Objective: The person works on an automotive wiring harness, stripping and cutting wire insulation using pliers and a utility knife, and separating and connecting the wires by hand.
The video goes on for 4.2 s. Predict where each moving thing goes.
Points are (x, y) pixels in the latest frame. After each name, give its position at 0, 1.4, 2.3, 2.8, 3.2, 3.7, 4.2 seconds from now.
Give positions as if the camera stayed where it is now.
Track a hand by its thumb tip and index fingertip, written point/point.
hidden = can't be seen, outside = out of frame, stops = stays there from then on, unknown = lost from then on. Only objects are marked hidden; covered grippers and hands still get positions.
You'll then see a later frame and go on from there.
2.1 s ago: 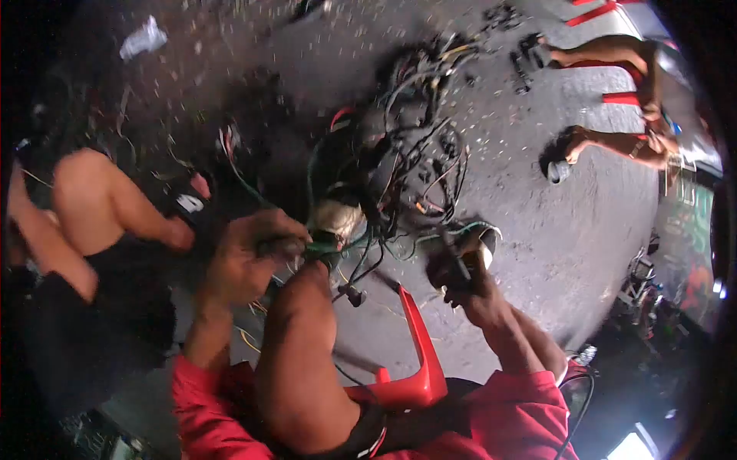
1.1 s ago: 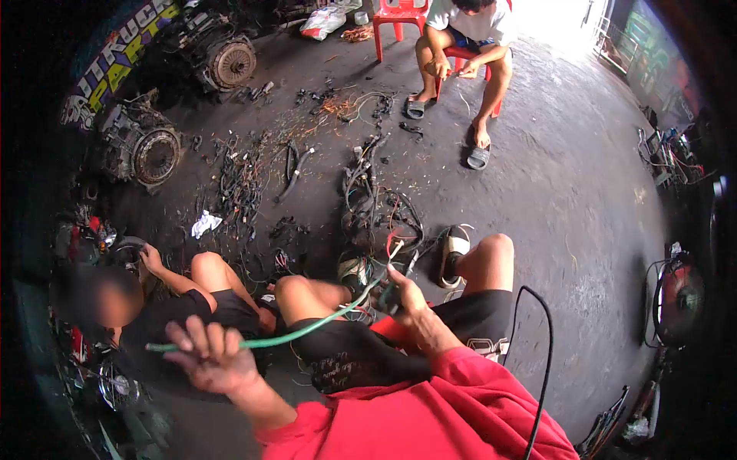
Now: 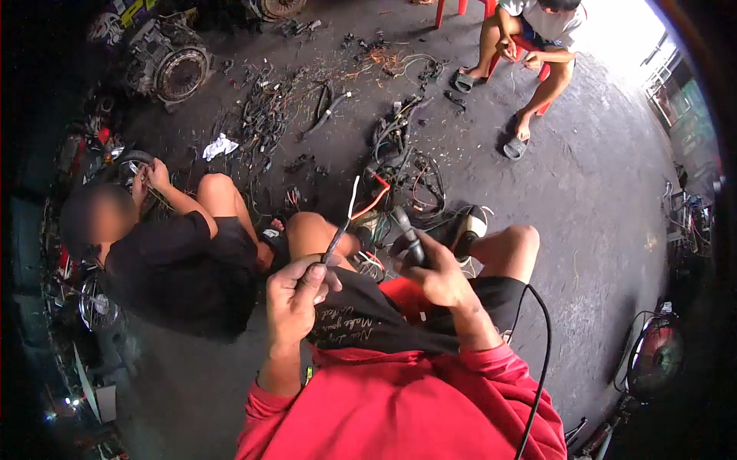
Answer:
green-sleeved cable with red and white wires: (343, 228) (380, 259) (359, 335) (361, 346) (358, 344) (357, 304) (342, 326)
strip of black electrical tape: (334, 243) (355, 287) (352, 332) (351, 342) hidden hidden hidden
left hand: (321, 265)/(335, 260) (338, 300)/(339, 287) (329, 336)/(348, 325) (348, 355)/(347, 341) (338, 355)/(339, 342) (347, 334)/(338, 327) (332, 356)/(334, 342)
right hand: (399, 266)/(395, 247) (388, 279)/(386, 268) (368, 327)/(373, 333) (374, 343)/(364, 333) (382, 333)/(372, 322) (377, 338)/(371, 324) (365, 329)/(357, 312)

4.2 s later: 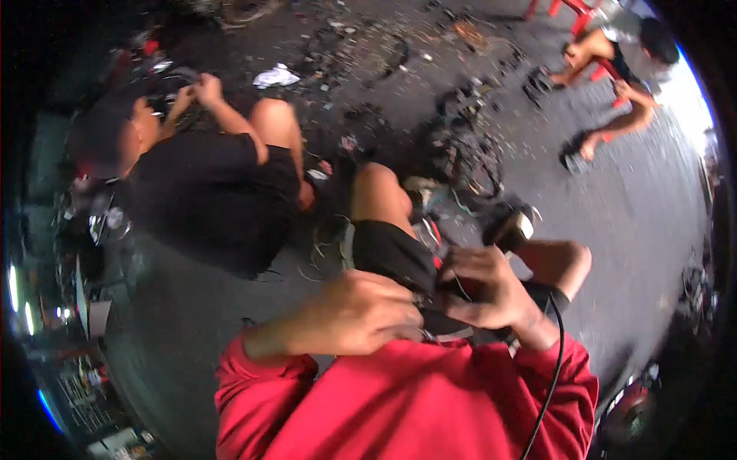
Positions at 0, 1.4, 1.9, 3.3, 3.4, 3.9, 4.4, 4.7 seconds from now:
green-sleeved cable with red and white wires: (424, 301) (431, 308) (427, 332) (464, 332) (466, 338) (484, 283) (458, 218) (432, 176)
strip of black electrical tape: hidden hidden hidden (455, 326) (455, 331) (468, 282) (455, 231) (433, 193)
left hand: (407, 333)/(416, 319) (418, 323)/(418, 312) (405, 349)/(416, 346) (445, 324)/(448, 313) (443, 325)/(444, 314) (456, 279)/(461, 269) (441, 228)/(444, 222) (420, 183)/(418, 170)
right hand: (442, 309)/(441, 289) (435, 326)/(443, 306) (434, 336)/(430, 327) (457, 325)/(468, 316) (458, 331)/(466, 322) (474, 283)/(483, 275) (459, 244)/(470, 231) (445, 202)/(458, 191)

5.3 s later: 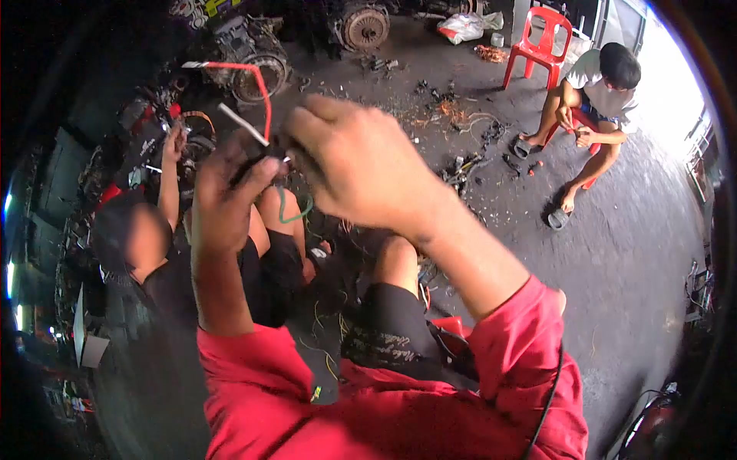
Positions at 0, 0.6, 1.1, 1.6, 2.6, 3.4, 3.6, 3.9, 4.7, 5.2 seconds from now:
green-sleeved cable with red and white wires: (267, 140) (332, 289) (339, 341) (343, 342) (326, 348) (315, 354) (319, 349) (315, 344) (313, 358) (294, 324)
strip of black electrical tape: (278, 152) (344, 297) (350, 346) (352, 348) hidden (300, 346) (334, 352) (330, 349) (321, 336) (316, 328)
left hand: (271, 159)/(266, 143) (332, 293)/(331, 293) (346, 352)/(340, 346) (353, 356)/(345, 343) (323, 348)/(312, 340) (323, 353)/(315, 342) (333, 360)/(330, 346) (332, 355)/(325, 340) (318, 350)/(320, 311) (302, 325)/(299, 321)
right hand: (304, 161)/(308, 136) (356, 308)/(373, 286) (359, 354)/(362, 333) (370, 359)/(353, 337) (351, 361)/(337, 347) (350, 366)/(354, 326) (349, 373)/(346, 328) (345, 363)/(350, 347) (344, 363)/(345, 347) (353, 345)/(352, 331)

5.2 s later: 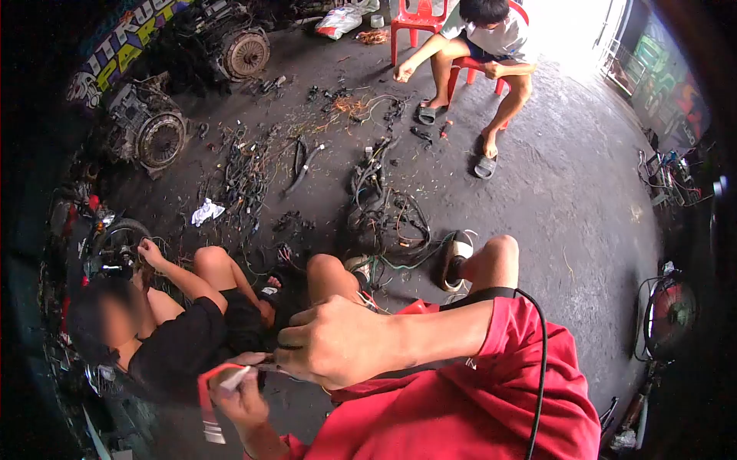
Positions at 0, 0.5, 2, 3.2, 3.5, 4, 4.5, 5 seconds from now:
green-sleeved cable with red and white wires: (244, 369) (235, 383) (249, 380) (252, 379) (237, 382) (250, 372) (234, 373) (292, 328)
strip of black electrical tape: (265, 366) (269, 376) hidden (272, 373) (261, 378) (267, 365) (278, 342) (292, 315)
left hand: (254, 368)/(252, 365) (255, 380)/(235, 377) (249, 376)/(240, 368) (281, 379)/(259, 374) (262, 380)/(236, 375) (267, 376)/(254, 367) (242, 372)/(221, 370) (295, 334)/(288, 311)
right hand: (301, 371)/(295, 357) (313, 382)/(307, 368) (317, 376)/(305, 362) (308, 378)/(307, 367) (293, 378)/(280, 367) (301, 368)/(281, 357) (281, 370)/(271, 360) (286, 308)/(296, 311)

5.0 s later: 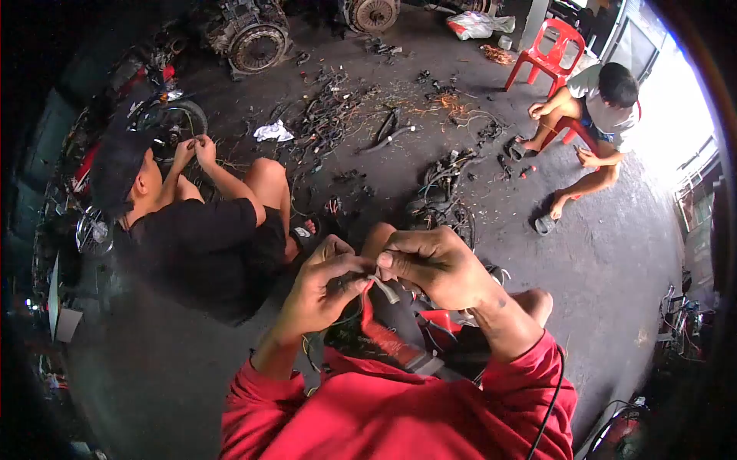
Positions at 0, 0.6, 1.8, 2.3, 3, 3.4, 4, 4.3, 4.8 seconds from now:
green-sleeved cable with red and white wires: (371, 282) (391, 283) (313, 239) (284, 247) (325, 260) (298, 249) (265, 255) (270, 252) (368, 250)
strip of black electrical tape: (378, 269) (406, 270) (366, 259) (353, 251) (338, 270) (333, 264) (337, 255) (432, 221) hidden
left hand: (366, 289)/(369, 263) (367, 283)/(379, 275) (318, 235)/(311, 227) (291, 246)/(286, 238) (330, 270)/(332, 258) (311, 257)/(304, 243) (287, 248)/(274, 246) (271, 248)/(286, 227) (367, 262)/(377, 252)
right hand: (384, 261)/(386, 267) (432, 270)/(430, 266) (395, 271)/(391, 265) (388, 261)/(383, 253) (348, 288)/(343, 268) (352, 284)/(360, 278) (367, 267)/(380, 266) (444, 227)/(444, 223) (474, 244)/(486, 225)

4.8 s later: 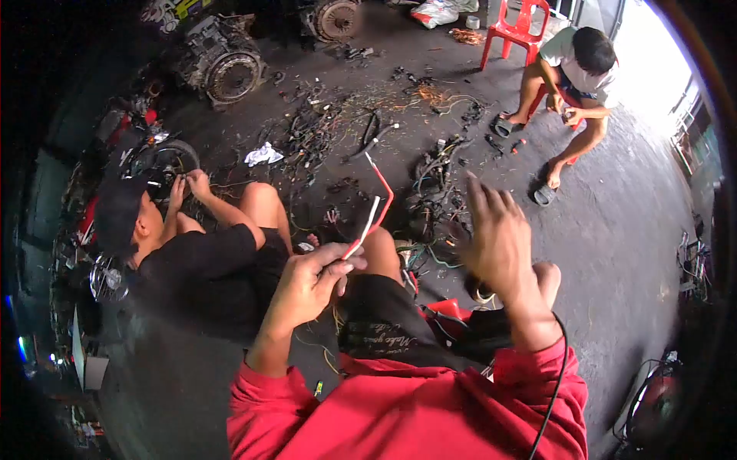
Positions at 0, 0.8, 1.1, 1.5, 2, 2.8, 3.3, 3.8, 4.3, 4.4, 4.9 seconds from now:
green-sleeved cable with red and white wires: (349, 253) (411, 348) (385, 310) (403, 334) (416, 362) (518, 328) (453, 288) (510, 293) (524, 307) (483, 280) (432, 327)
left hand: (349, 265)/(358, 254) (387, 352)/(391, 342) (365, 319)/(370, 311) (381, 343)/(371, 336) (387, 370)/(374, 362) (337, 377)/(342, 371) (227, 309)/(235, 289) (265, 363)/(247, 313) (210, 287)/(201, 256) (205, 270)/(198, 247) (418, 338)/(428, 318)
right hand: (456, 229)/(465, 207) (475, 345)/(473, 334) (502, 316)/(504, 303) (563, 345)/(538, 356) (604, 304)/(590, 327) (640, 245)/(641, 258) (574, 277)/(579, 269) (609, 240)/(609, 231) (622, 250)/(625, 248) (602, 271)/(603, 265) (478, 321)/(471, 325)

